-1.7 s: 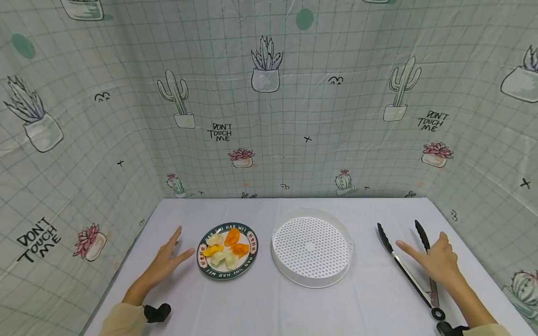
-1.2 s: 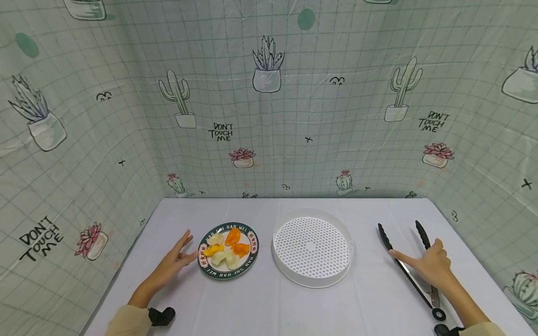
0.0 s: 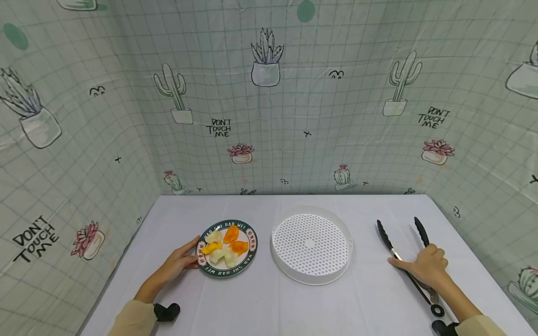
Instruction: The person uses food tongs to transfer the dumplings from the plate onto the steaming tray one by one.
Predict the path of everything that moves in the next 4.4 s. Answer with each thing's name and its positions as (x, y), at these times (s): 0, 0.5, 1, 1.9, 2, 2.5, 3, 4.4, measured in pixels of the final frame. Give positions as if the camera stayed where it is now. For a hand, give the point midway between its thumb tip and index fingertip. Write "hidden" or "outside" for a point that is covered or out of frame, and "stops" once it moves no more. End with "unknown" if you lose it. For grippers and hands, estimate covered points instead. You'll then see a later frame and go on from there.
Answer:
black and steel food tongs: (418, 266) (419, 263) (420, 259) (362, 244) (354, 243) (320, 246) (294, 254) (267, 269)

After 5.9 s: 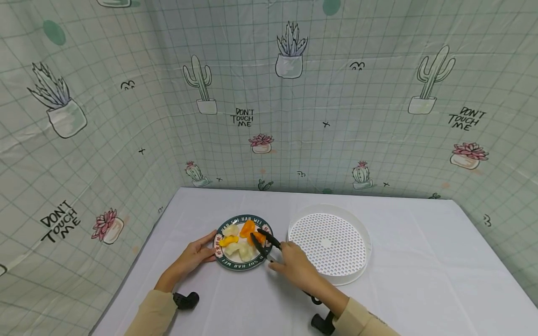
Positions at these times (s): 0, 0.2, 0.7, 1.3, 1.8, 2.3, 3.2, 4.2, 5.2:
black and steel food tongs: (285, 264) (287, 261) (301, 251) (330, 248) (342, 248) (342, 246) (343, 243) (311, 253) (286, 269)
orange dumpling: (259, 238) (260, 233) (269, 222) (296, 217) (307, 220) stops
right hand: (276, 256) (276, 254) (289, 245) (316, 240) (330, 237) (331, 236) (333, 234) (296, 243) (275, 261)

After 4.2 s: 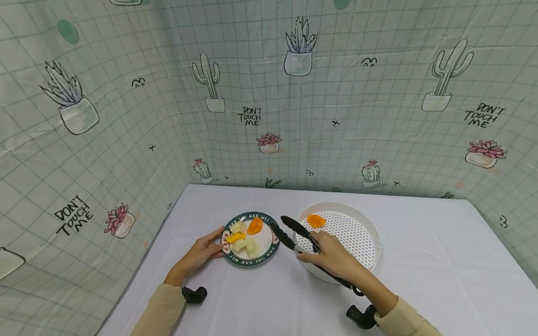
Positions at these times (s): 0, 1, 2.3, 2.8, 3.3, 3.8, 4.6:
black and steel food tongs: (317, 254) (291, 269) (289, 268) (293, 262) (305, 259) (329, 258) (346, 258)
white dumpling: (252, 248) (252, 248) (258, 244) (261, 237) (272, 229) (292, 224) (308, 227)
right hand: (302, 244) (280, 260) (279, 258) (282, 254) (293, 247) (313, 246) (334, 245)

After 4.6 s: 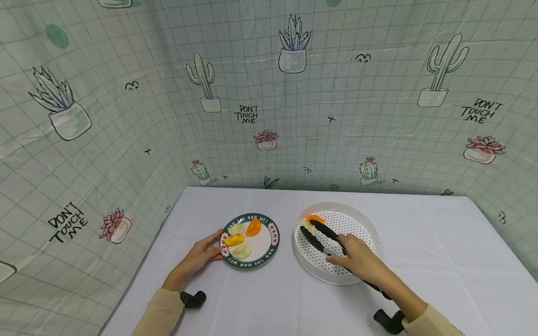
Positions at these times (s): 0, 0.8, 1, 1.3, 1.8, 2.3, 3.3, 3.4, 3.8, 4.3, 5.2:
black and steel food tongs: (346, 259) (341, 258) (341, 258) (342, 259) (337, 255) (314, 258) (282, 268) (280, 268) (276, 268) (276, 268) (283, 267)
right hand: (333, 245) (329, 247) (328, 248) (329, 250) (325, 242) (298, 251) (269, 258) (268, 259) (266, 260) (265, 261) (270, 257)

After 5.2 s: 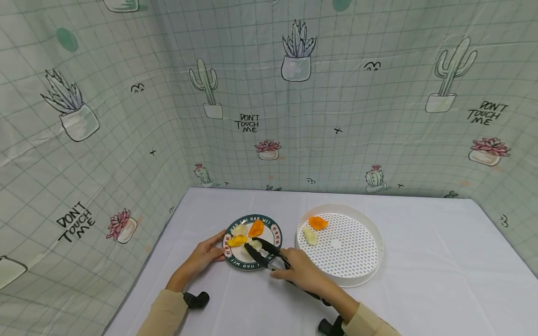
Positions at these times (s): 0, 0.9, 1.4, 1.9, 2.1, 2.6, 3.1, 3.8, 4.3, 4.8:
black and steel food tongs: (288, 271) (317, 275) (344, 281) (365, 278) (368, 277) (365, 273) (362, 272) (363, 266) (337, 259) (307, 262)
white dumpling: (252, 246) (273, 248) (296, 249) (317, 247) (319, 247) (317, 252) stops
right hand: (275, 261) (301, 263) (328, 266) (348, 264) (350, 264) (347, 264) (345, 263) (347, 259) (323, 250) (292, 254)

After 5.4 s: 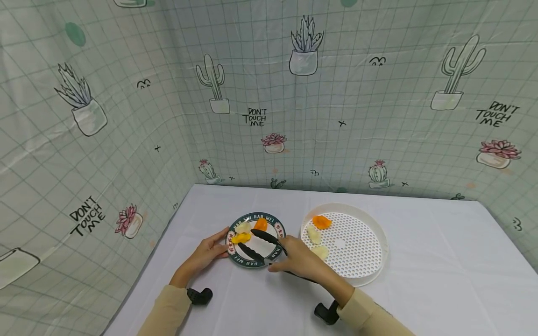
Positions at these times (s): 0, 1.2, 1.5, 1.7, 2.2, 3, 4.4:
black and steel food tongs: (286, 259) (274, 256) (274, 256) (275, 256) (276, 258) (286, 258) (345, 245)
yellow dumpling: (241, 238) (241, 238) (242, 237) (243, 237) (243, 238) (248, 234) (311, 213)
right hand: (274, 252) (266, 249) (266, 249) (266, 249) (266, 250) (276, 250) (334, 233)

